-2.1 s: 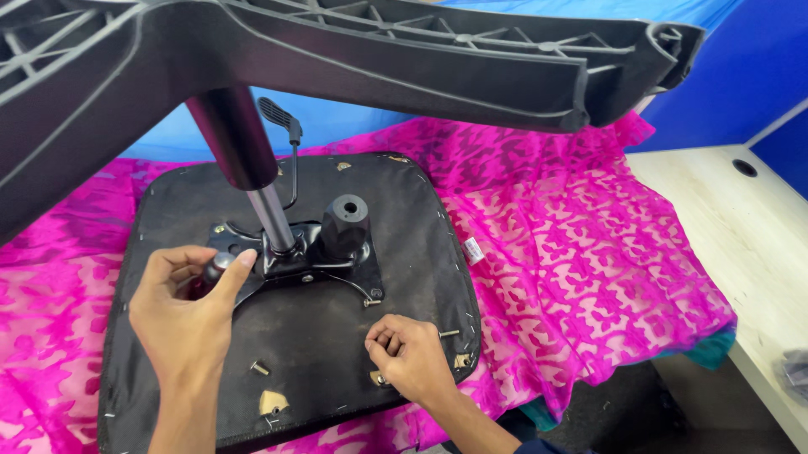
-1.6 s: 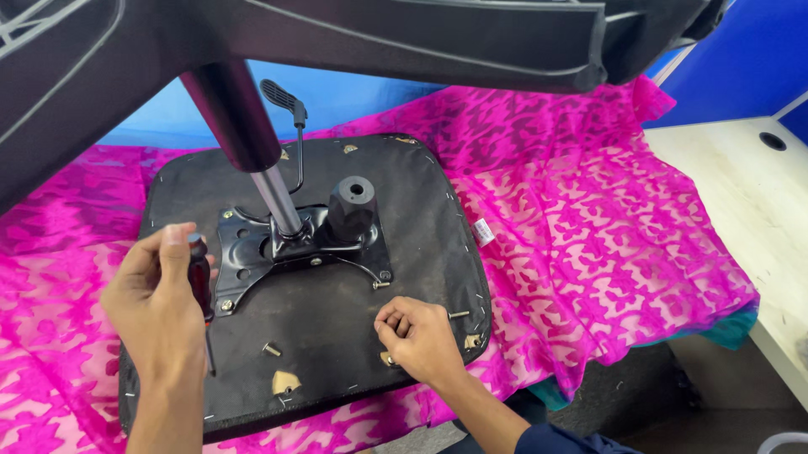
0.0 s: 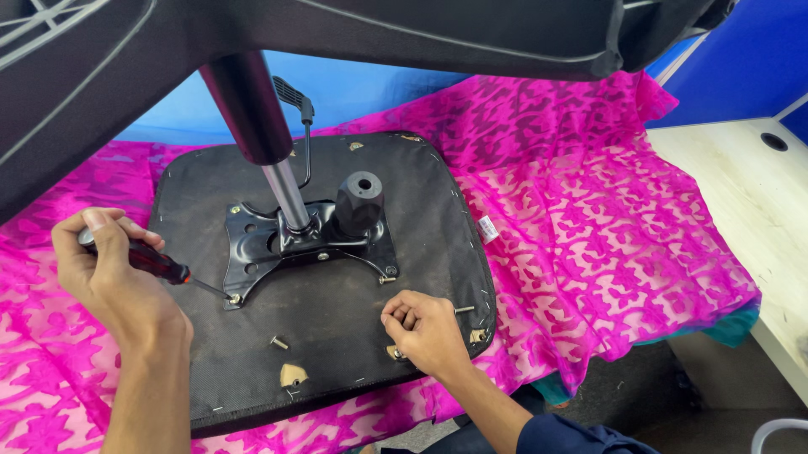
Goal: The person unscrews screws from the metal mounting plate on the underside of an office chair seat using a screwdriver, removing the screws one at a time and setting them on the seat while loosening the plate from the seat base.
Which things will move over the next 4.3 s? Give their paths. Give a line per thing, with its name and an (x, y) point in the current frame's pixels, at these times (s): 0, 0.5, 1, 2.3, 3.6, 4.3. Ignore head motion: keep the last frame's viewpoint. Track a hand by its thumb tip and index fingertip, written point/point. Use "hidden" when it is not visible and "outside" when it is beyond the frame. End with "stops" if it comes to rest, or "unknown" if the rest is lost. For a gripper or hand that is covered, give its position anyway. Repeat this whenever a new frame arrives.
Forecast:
screwdriver with red and black handle: (157, 264) (163, 263) (194, 253) (206, 247) (216, 244) (205, 249)
left hand: (98, 217)/(115, 220) (110, 213)/(128, 216) (150, 206)/(178, 204) (155, 195)/(199, 196) (247, 180)/(248, 206) (186, 190)/(184, 195)

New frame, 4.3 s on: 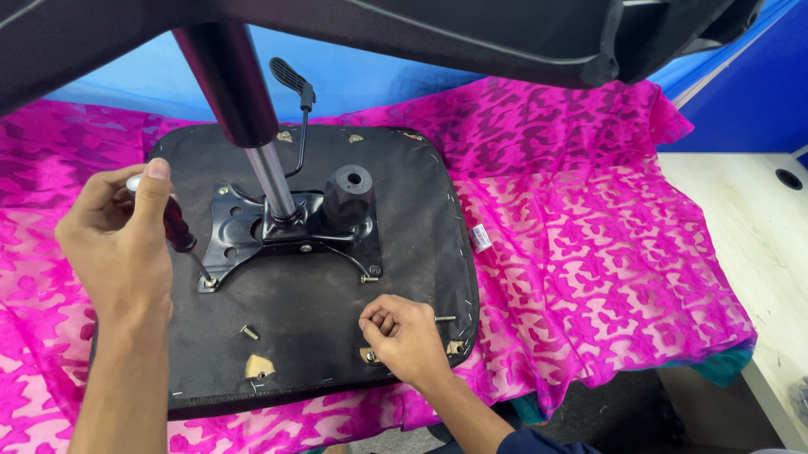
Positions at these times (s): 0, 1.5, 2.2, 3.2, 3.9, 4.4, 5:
screwdriver with red and black handle: (174, 228) (169, 234) (157, 244) (161, 231) (162, 219) (175, 233) (175, 231)
left hand: (159, 165)/(158, 170) (158, 180)/(135, 196) (147, 180)/(154, 198) (171, 171)/(151, 186) (102, 163)/(155, 166) (188, 180)/(151, 201) (199, 173)/(197, 202)

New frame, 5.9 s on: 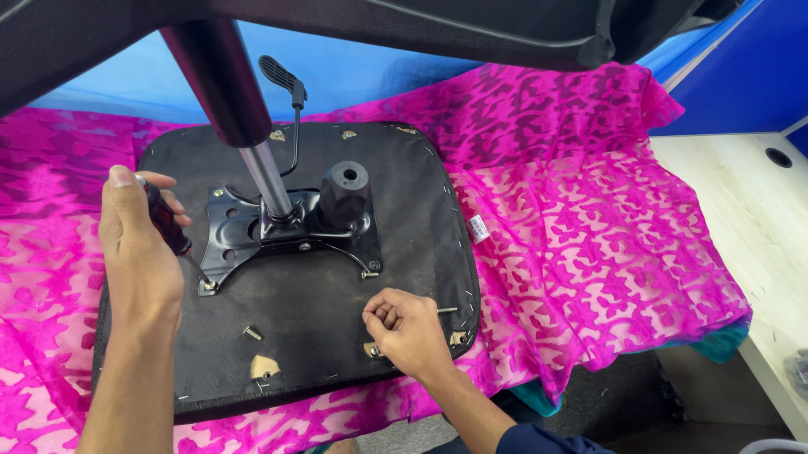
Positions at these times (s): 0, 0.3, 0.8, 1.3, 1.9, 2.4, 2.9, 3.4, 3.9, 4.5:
screwdriver with red and black handle: (169, 228) (168, 230) (173, 230) (168, 229) (167, 228) (167, 230) (167, 233) (169, 246) (165, 258) (162, 243)
left hand: (110, 174)/(168, 189) (112, 173)/(166, 183) (126, 165)/(170, 168) (125, 171)/(160, 158) (122, 170)/(160, 165) (122, 170)/(157, 167) (142, 178)/(152, 173) (169, 187)/(123, 206) (147, 181)/(164, 222) (86, 186)/(160, 195)

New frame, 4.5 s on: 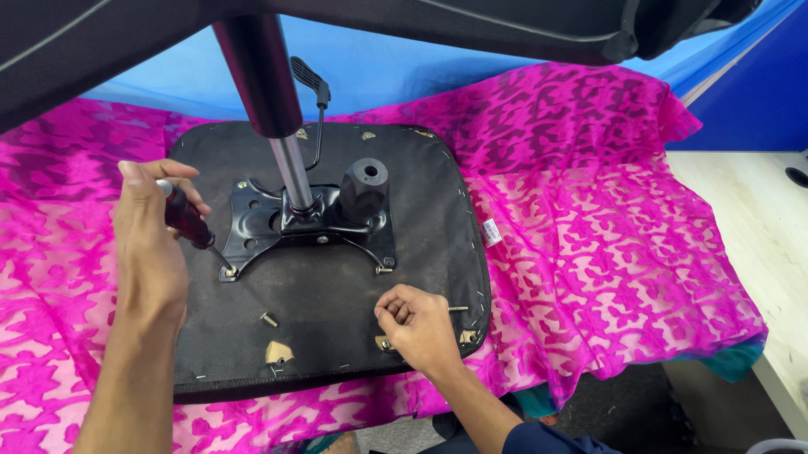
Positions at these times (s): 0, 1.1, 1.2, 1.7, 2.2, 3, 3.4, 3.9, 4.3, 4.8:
screwdriver with red and black handle: (191, 223) (194, 236) (191, 234) (194, 236) (206, 239) (202, 224) (215, 236) (198, 234) (199, 233) (209, 225)
left hand: (127, 165)/(191, 178) (193, 180)/(185, 204) (189, 168)/(186, 195) (198, 167)/(194, 193) (215, 177)/(213, 202) (164, 178)/(194, 185) (227, 191)/(187, 202) (202, 173)/(200, 184) (209, 175)/(206, 193) (195, 165)/(211, 178)

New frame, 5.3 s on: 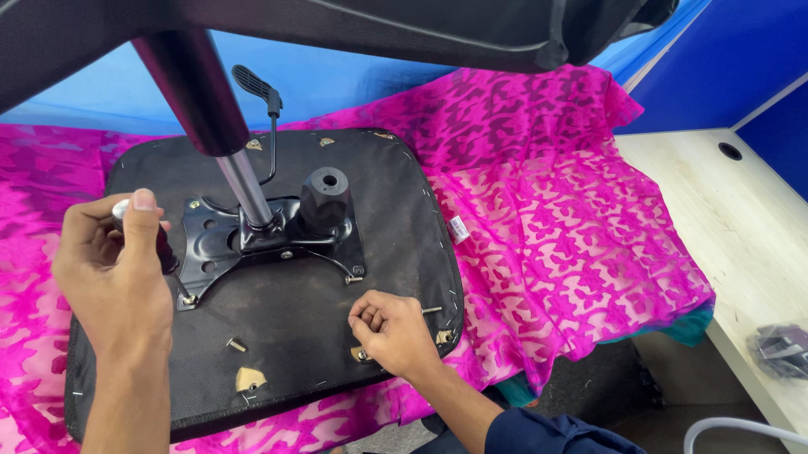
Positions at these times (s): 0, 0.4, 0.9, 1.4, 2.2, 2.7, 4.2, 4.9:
screwdriver with red and black handle: (158, 250) (157, 262) (161, 254) (174, 229) (138, 252) (138, 259) (159, 250) (139, 267)
left hand: (143, 197)/(140, 207) (169, 200)/(125, 221) (192, 185)/(195, 203) (141, 172)/(185, 186) (153, 187)/(151, 216) (156, 191)/(167, 251) (110, 213)/(161, 220) (113, 221)/(103, 235)

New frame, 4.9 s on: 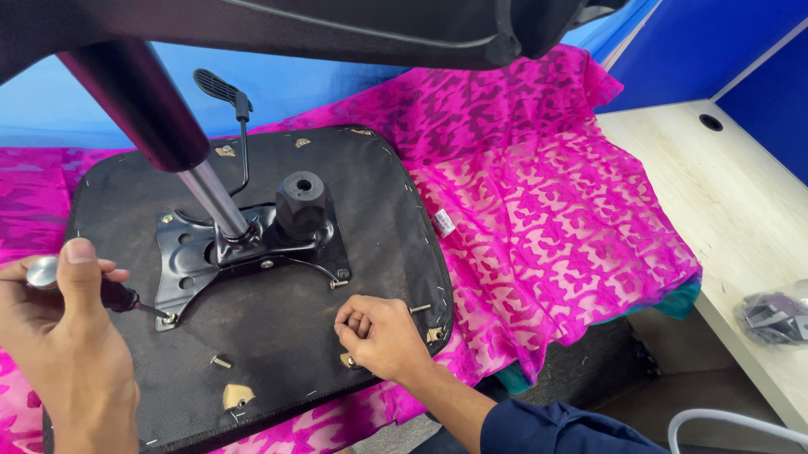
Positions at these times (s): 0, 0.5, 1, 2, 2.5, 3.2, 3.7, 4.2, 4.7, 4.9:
screwdriver with red and black handle: (107, 293) (84, 300) (102, 294) (101, 290) (136, 282) (109, 311) (84, 324) (129, 297) (144, 288) (142, 276)
left hand: (73, 248)/(65, 263) (11, 263)/(46, 245) (35, 257)/(78, 249) (36, 244)/(85, 244) (161, 236)/(141, 240) (95, 242)/(119, 280) (25, 264)/(56, 298) (131, 233)/(138, 263) (160, 222)/(164, 260) (148, 217)/(164, 251)

